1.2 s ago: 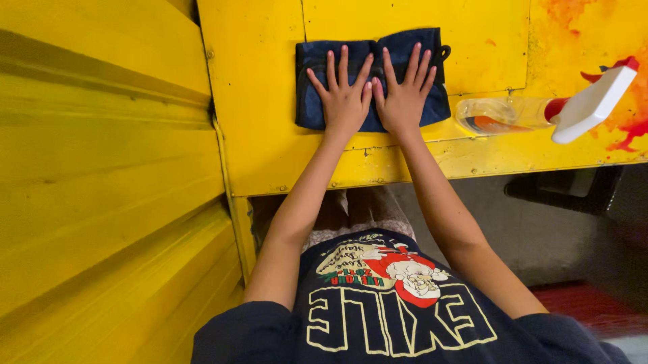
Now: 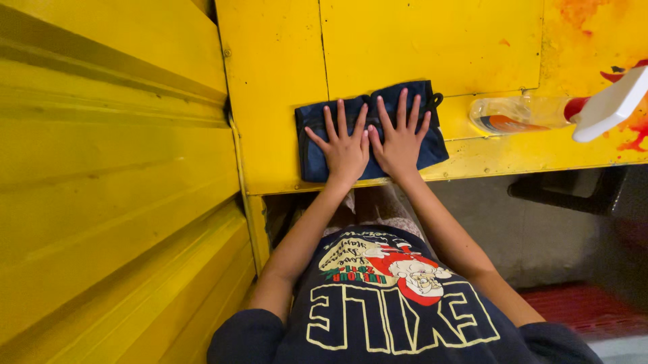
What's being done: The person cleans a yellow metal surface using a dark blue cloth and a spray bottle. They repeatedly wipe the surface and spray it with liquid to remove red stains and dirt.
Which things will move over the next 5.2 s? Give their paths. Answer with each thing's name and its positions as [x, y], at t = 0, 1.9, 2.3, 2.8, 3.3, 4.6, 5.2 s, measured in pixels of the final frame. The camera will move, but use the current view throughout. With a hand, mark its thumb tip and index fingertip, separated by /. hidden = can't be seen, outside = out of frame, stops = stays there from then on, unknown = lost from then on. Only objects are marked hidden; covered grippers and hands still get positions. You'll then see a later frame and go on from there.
dark blue cloth: [370, 131] outside [347, 54] [354, 138] [363, 193] [356, 220] [356, 220]
clear spray bottle with white and red trigger head: [565, 111] [565, 111] [565, 111] [565, 111] [565, 111] [523, 225] [547, 254]
left hand: [366, 131]/[365, 107] outside [345, 54]/[338, 23] [354, 131]/[348, 102] [359, 183]/[355, 158] [476, 216]/[458, 169] [475, 225]/[463, 182]
right hand: [371, 127]/[380, 98] outside [351, 49]/[362, 15] [360, 129]/[371, 99] [365, 186]/[374, 159] [503, 211]/[511, 197] [531, 236]/[544, 225]

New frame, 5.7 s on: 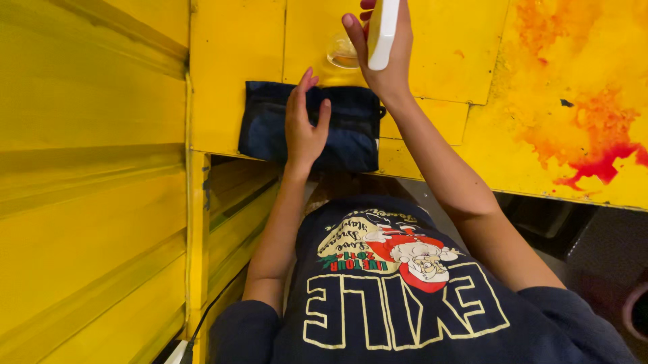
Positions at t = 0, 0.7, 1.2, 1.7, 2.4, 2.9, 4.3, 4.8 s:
dark blue cloth: [311, 125] [318, 124] [377, 147] [432, 108] outside outside [463, 39] [443, 134]
clear spray bottle with white and red trigger head: [367, 38] [348, 28] stops
left hand: [327, 100]/[309, 69] [306, 125]/[285, 90] [365, 160]/[356, 120] [421, 107]/[423, 76] outside outside [450, 38]/[449, 5] [430, 134]/[427, 108]
right hand: [345, 14]/outside [338, 135]/[360, 97] [394, 165]/[424, 139] [432, 117]/[479, 88] outside outside [462, 36]/[481, 5] [440, 134]/[456, 108]

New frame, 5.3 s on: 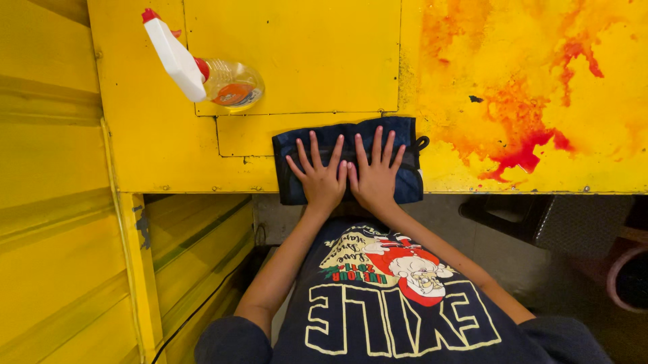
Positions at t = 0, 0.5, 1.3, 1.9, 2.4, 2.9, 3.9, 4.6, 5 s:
dark blue cloth: [348, 163] [351, 101] outside outside outside [348, 29] [348, 165] [355, 71] outside
left hand: [344, 161]/[341, 138] [347, 94]/[345, 67] outside outside outside [344, 27]/outside [346, 168]/[343, 142] [353, 68]/[354, 37] outside
right hand: [349, 164]/[358, 134] [352, 97]/[363, 66] outside unknown

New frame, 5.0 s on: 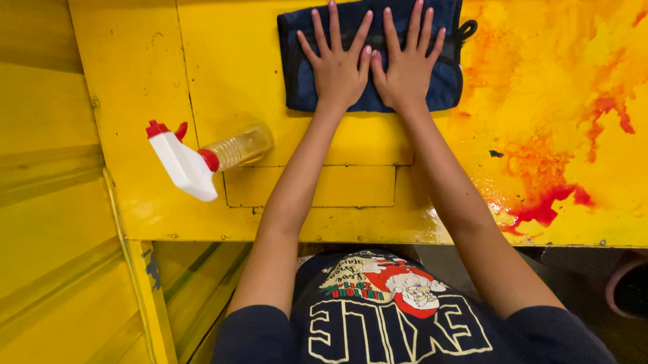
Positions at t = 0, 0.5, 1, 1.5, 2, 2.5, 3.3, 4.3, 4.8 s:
dark blue cloth: [371, 58] outside outside outside [364, 105] [357, 202] [359, 199] [374, 34] [377, 3]
left hand: [368, 46]/[370, 12] outside outside outside [360, 108]/[360, 78] [354, 209]/[353, 185] [358, 198]/[358, 175] [372, 23]/outside unknown
right hand: [374, 53]/[388, 10] outside outside outside [367, 111]/[382, 75] [359, 209]/[373, 180] [360, 206]/[377, 174] [376, 34]/outside unknown

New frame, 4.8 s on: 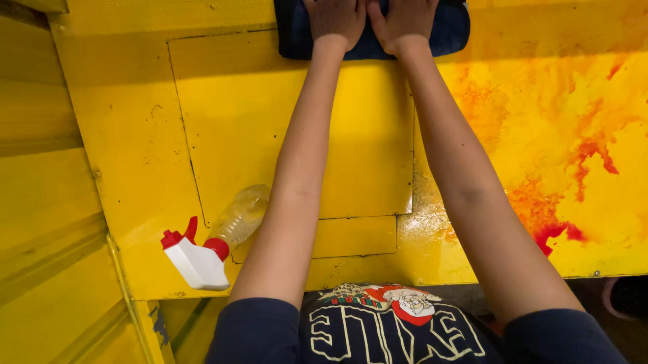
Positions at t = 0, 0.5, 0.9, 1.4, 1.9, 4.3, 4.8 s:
dark blue cloth: [367, 51] [369, 22] [364, 81] [363, 180] [360, 266] [356, 36] [357, 113]

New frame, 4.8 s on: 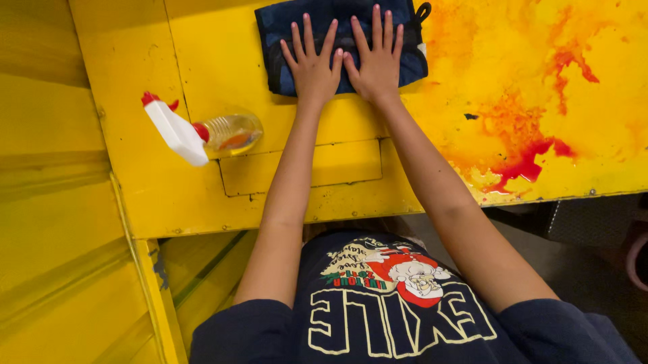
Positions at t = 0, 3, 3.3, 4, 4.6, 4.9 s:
dark blue cloth: [341, 47] hidden [344, 14] [352, 135] [359, 210] [360, 181]

